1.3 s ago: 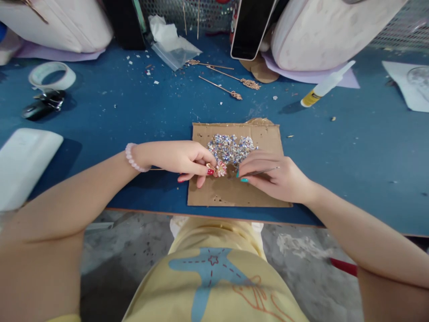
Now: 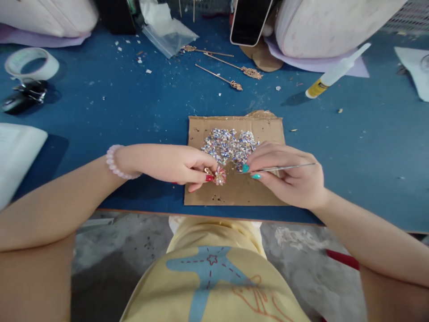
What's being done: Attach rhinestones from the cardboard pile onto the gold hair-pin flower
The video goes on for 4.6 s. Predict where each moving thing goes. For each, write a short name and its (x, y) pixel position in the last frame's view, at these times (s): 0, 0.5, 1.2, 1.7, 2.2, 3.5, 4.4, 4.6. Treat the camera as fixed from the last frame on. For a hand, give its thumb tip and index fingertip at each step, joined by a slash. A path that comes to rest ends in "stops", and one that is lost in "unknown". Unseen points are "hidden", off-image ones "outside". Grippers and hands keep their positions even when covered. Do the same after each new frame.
gold hairpin with pink flower: (219, 175) (230, 172) (232, 181) (226, 199) (228, 186) (223, 177) stops
metal tweezers: (276, 168) (286, 174) (287, 173) (288, 179) (286, 181) (270, 183) stops
left hand: (208, 182)/(208, 187) (224, 182)/(235, 183) (222, 186)/(232, 192) (210, 201)/(212, 209) (220, 191)/(223, 197) (220, 186)/(229, 185) stops
right hand: (252, 171)/(245, 180) (257, 173)/(244, 180) (256, 171)/(247, 176) (254, 180)/(250, 189) (255, 180)/(248, 189) (246, 179)/(240, 185) stops

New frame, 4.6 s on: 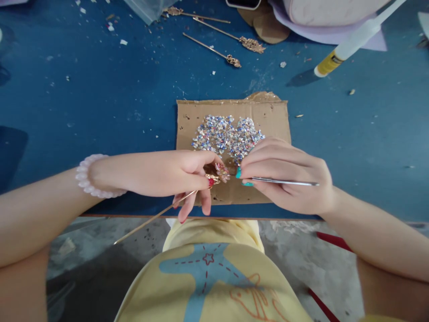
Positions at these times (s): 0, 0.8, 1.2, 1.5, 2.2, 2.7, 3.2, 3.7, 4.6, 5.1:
gold hairpin with pink flower: (221, 174) (224, 165) (228, 139) (229, 138) (229, 137) (228, 135) (220, 126) (218, 123) stops
metal tweezers: (276, 181) (317, 164) (332, 141) (319, 144) (304, 148) (295, 147) (269, 141) (265, 140) stops
left hand: (217, 179)/(223, 182) (217, 180)/(228, 170) (219, 161)/(234, 146) (216, 159)/(238, 148) (218, 158)/(240, 146) (217, 154)/(244, 142) (211, 147)/(234, 117) (207, 143)/(228, 114) (208, 145)/(234, 113) (205, 147)/(233, 113)
right hand: (245, 175)/(240, 182) (273, 164)/(264, 162) (289, 141)/(279, 140) (277, 146)/(269, 145) (266, 153)/(255, 155) (261, 150)/(249, 151) (251, 146)/(243, 149) (251, 142)/(243, 147) (250, 143)/(241, 147) (250, 143)/(239, 149)

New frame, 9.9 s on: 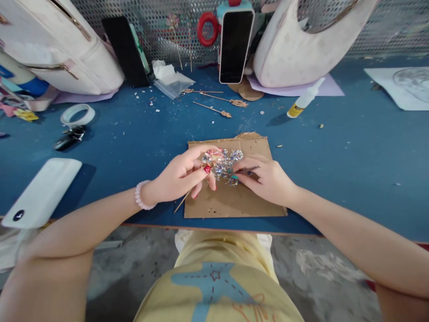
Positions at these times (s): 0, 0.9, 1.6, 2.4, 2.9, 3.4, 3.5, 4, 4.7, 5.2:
gold hairpin with pink flower: (214, 157) (213, 154) (213, 154) (213, 155) (216, 164) (219, 167) (219, 167) (219, 167) (216, 160) (216, 159)
metal tweezers: (244, 171) (245, 166) (244, 168) (258, 168) (270, 180) (267, 184) (267, 184) (265, 185) (261, 183) (252, 181)
left hand: (209, 171)/(218, 156) (208, 171)/(218, 149) (208, 172)/(220, 150) (208, 170)/(220, 151) (209, 176)/(223, 156) (210, 181)/(226, 162) (210, 181)/(226, 162) (209, 181)/(225, 161) (207, 173)/(222, 154) (206, 171)/(221, 155)
right hand: (236, 170)/(232, 175) (236, 167)/(232, 173) (235, 168)/(230, 174) (243, 168)/(238, 175) (247, 174)/(242, 184) (245, 177)/(242, 185) (246, 177)/(241, 187) (243, 176)/(239, 185) (240, 179)/(236, 188) (236, 179)/(235, 187)

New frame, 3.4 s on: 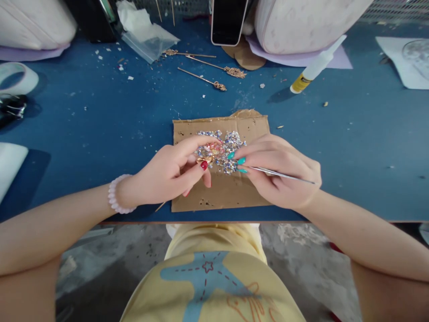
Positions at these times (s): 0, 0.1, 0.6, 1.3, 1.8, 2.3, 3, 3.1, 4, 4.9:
gold hairpin with pink flower: (210, 151) (211, 151) (211, 151) (207, 143) (207, 142) (207, 142) (208, 143) (209, 143) stops
metal tweezers: (270, 172) (270, 173) (268, 173) (261, 170) (249, 167) (249, 163) (248, 163) (248, 163) (241, 157) (242, 159)
left hand: (201, 168)/(219, 145) (200, 168)/(219, 145) (200, 168)/(218, 144) (197, 158)/(214, 136) (196, 157)/(213, 137) (198, 157)/(214, 143) (197, 156)/(204, 160) (197, 158)/(198, 163) (197, 156)/(209, 158) (197, 158)/(201, 162)
right hand: (243, 164)/(239, 174) (244, 164)/(238, 176) (240, 162)/(236, 174) (236, 166)/(232, 177) (231, 166)/(229, 175) (236, 163)/(233, 173) (236, 165)/(235, 173) (235, 165)/(234, 173) (229, 156)/(225, 164) (228, 159)/(225, 166)

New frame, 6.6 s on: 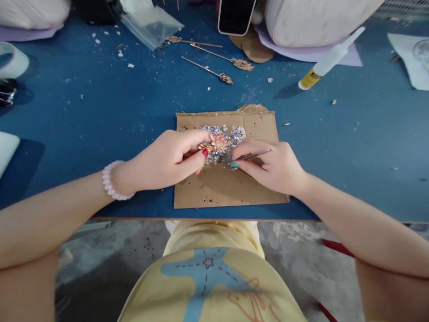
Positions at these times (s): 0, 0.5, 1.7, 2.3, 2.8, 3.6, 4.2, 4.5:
gold hairpin with pink flower: (217, 143) (217, 144) (215, 143) (214, 144) (215, 153) stops
metal tweezers: (249, 156) (251, 156) (251, 157) (253, 156) (270, 153) (265, 160) stops
left hand: (202, 154)/(202, 163) (202, 154)/(203, 164) (203, 155)/(203, 164) (204, 155)/(209, 159) (204, 164)/(209, 171) (208, 164)/(221, 164) (208, 168)/(219, 167) (207, 168)/(218, 168)
right hand: (235, 156)/(230, 164) (235, 157)/(231, 165) (235, 157)/(231, 165) (236, 157)/(232, 165) (243, 153)/(239, 159) (241, 156)/(234, 165) stops

